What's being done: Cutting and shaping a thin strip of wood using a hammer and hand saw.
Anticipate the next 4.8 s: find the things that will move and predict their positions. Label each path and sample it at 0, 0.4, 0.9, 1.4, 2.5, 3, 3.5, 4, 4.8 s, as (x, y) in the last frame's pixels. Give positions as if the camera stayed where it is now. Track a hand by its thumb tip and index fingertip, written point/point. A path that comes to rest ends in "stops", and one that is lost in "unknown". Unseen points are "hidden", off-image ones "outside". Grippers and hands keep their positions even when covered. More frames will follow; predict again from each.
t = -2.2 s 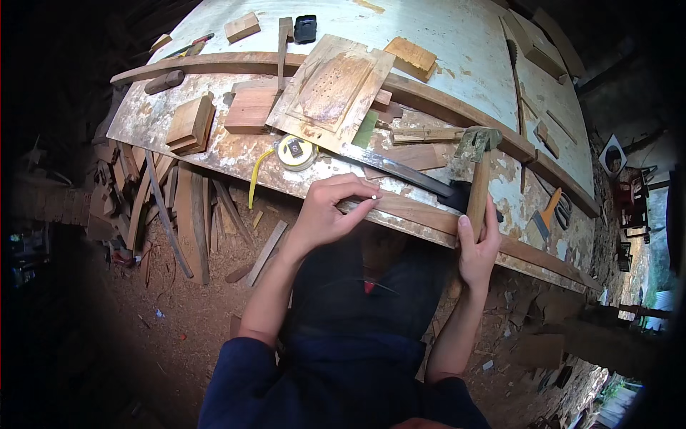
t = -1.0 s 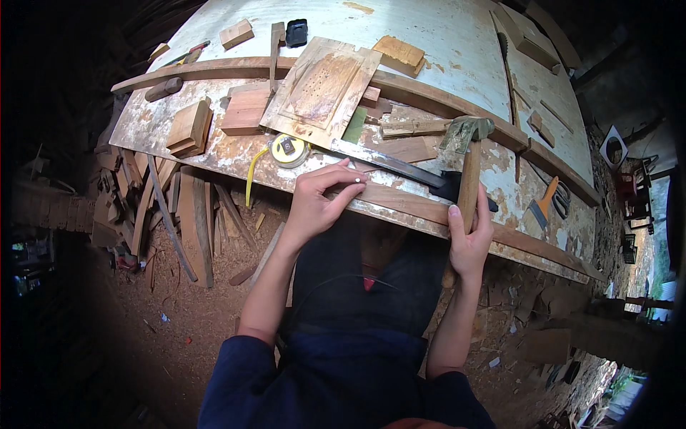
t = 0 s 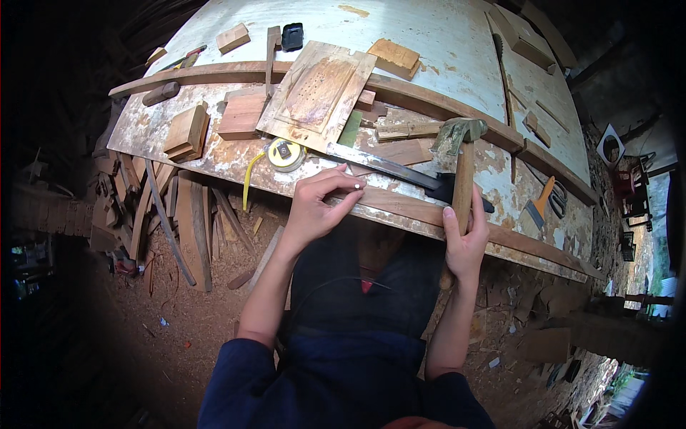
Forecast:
claw hammer with wooden handle: (463, 187) (464, 186) (488, 229) (399, 242) (437, 271) (402, 243) (408, 243) (431, 269) (478, 189)
left hand: (356, 192)/(360, 185) (360, 192)/(361, 183) (362, 193)/(362, 173) (361, 194)/(354, 151) (361, 195)/(355, 148) (363, 196)/(355, 147) (362, 195)/(352, 148) (363, 196)/(354, 146) (362, 193)/(366, 186)
right hand: (448, 209)/(468, 182) (448, 210)/(467, 185) (472, 276)/(453, 226) (407, 284)/(384, 246) (428, 335)/(398, 267) (410, 284)/(389, 249) (415, 281)/(393, 250) (424, 338)/(396, 270) (464, 209)/(475, 185)

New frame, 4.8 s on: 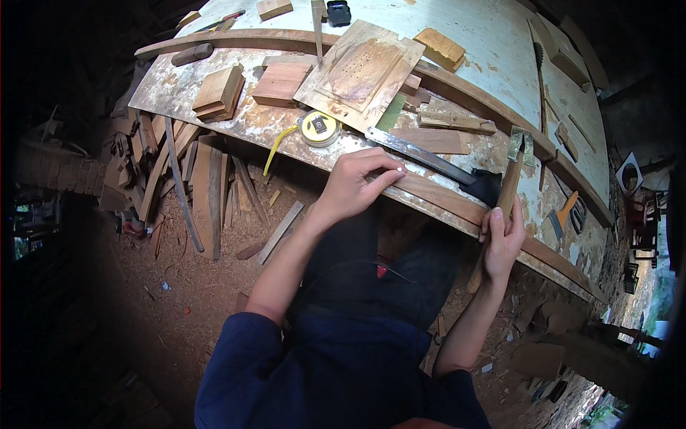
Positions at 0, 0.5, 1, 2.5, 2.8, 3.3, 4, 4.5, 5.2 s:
claw hammer with wooden handle: (508, 191) (500, 192) (497, 194) (494, 196) (496, 193) (473, 230) (453, 236) (444, 234) (453, 250)
small metal nail: (400, 169) (395, 165) (384, 162) (395, 170) (399, 170) stops
left hand: (398, 177)/(402, 171) (395, 172)/(397, 165) (387, 166)/(391, 161) (394, 178)/(398, 166) (396, 176)/(401, 145) (395, 177)/(400, 144) (396, 178)/(400, 139) stops
right hand: (493, 208)/(505, 187) (486, 213)/(500, 192) (483, 212)/(495, 192) (479, 217)/(493, 194) (482, 213)/(495, 190) (472, 271)/(448, 228) (450, 279)/(431, 230) (443, 273)/(426, 231) (444, 292)/(425, 240)

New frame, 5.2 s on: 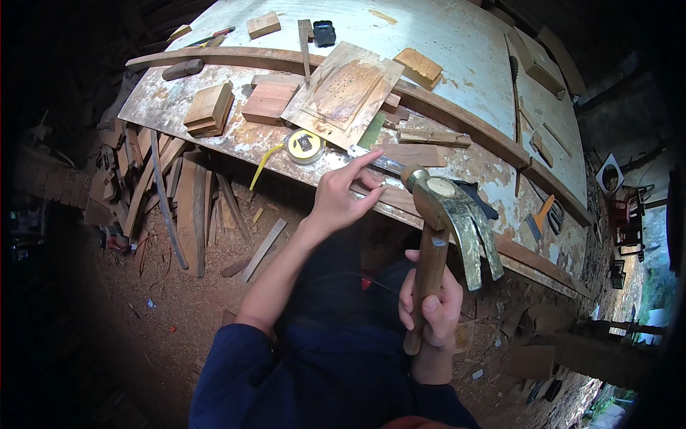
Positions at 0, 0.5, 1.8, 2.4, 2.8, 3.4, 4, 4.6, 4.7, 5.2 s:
claw hammer with wooden handle: (433, 252) (413, 237) (456, 235) (459, 193) stops
small metal nail: (384, 186) (382, 188) (382, 187) (376, 179) (369, 176) (376, 179) stops
left hand: (376, 190)/(379, 150) (376, 190)/(377, 151) (378, 191)/(380, 156) (376, 185)/(377, 180) stops
right hand: (427, 290)/(407, 245) (424, 265)/(404, 237) (454, 271)/(436, 224) (455, 207)/(457, 186) stops

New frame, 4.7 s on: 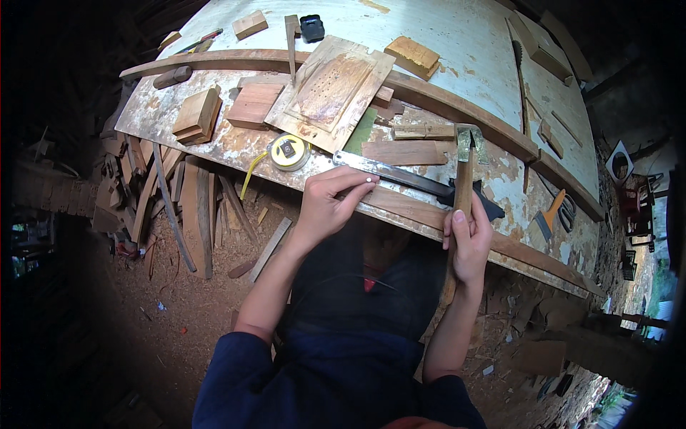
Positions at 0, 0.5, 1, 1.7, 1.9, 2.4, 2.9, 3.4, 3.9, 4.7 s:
claw hammer with wooden handle: (463, 193) (462, 193) (462, 194) (426, 246) (437, 275) (405, 241) (422, 260) (461, 277) (408, 246) (408, 246)
left hand: (369, 185)/(373, 178) (369, 187)/(373, 178) (372, 190)/(375, 165) (373, 189)/(371, 154) (373, 190)/(373, 153) (373, 192)/(372, 152) (373, 192)/(371, 150) stops
right hand: (455, 210)/(459, 184) (454, 210)/(458, 184) (453, 210)/(458, 184) (433, 278)/(414, 240) (431, 312)/(403, 260) (420, 281)/(393, 248) (430, 305)/(401, 261) (444, 325)/(413, 266) (427, 287)/(398, 253) (417, 286)/(396, 249)

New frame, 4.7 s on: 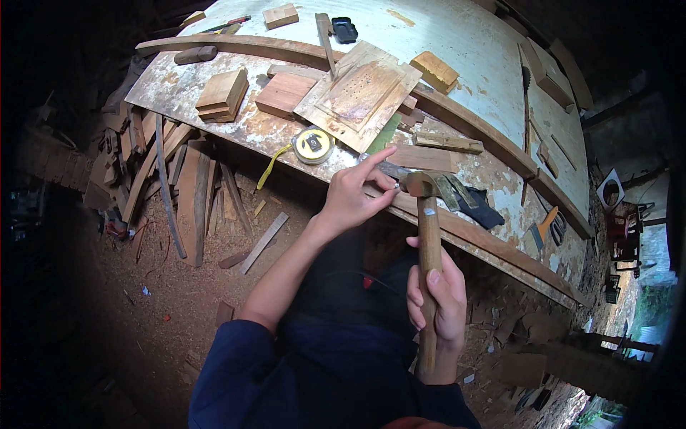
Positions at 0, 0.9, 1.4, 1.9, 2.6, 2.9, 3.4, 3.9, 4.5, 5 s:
claw hammer with wooden handle: (430, 239) (485, 208) (479, 208) (477, 210) (478, 213) (507, 250) (470, 259) (429, 234) (508, 270) (436, 242)
small metal nail: (397, 187) (395, 181) (386, 177) (390, 178) (398, 184) stops
left hand: (391, 192)/(393, 148) (392, 187)/(397, 182) (388, 181)/(394, 176) (390, 181)/(395, 174) (392, 188)/(399, 169) (393, 188)/(399, 162) (394, 190)/(398, 157) (394, 191)/(398, 154) stops
right hand: (440, 274)/(414, 243) (473, 216)/(479, 195) (467, 219)/(475, 198) (466, 219)/(474, 198) (468, 219)/(473, 197) (486, 287)/(470, 232) (462, 296)/(428, 253) (448, 266)/(417, 244) (488, 314)/(456, 258) (447, 275)/(416, 242)

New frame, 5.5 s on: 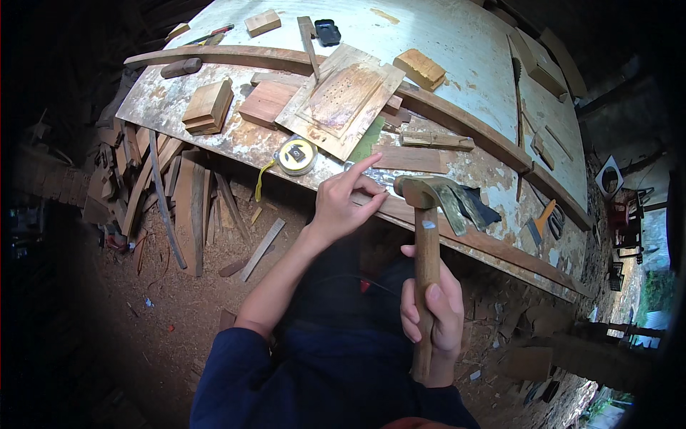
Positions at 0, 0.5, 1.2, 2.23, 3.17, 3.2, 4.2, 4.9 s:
claw hammer with wooden handle: (427, 247) (464, 264) (451, 261) (448, 192) (446, 196) (446, 196) (430, 247) (419, 246)
left hand: (380, 195)/(379, 153) (382, 195)/(380, 151) (379, 196)/(378, 153) (379, 190)/(380, 186) (375, 191)/(378, 185) (376, 192)/(378, 186) (384, 195)/(383, 189) (384, 195)/(381, 192)
right hand: (436, 280)/(405, 247) (454, 301)/(422, 250) (447, 293)/(417, 250) (436, 207)/(445, 186) (436, 210)/(444, 187) (436, 210)/(444, 187) (447, 278)/(411, 249) (438, 270)/(405, 248)

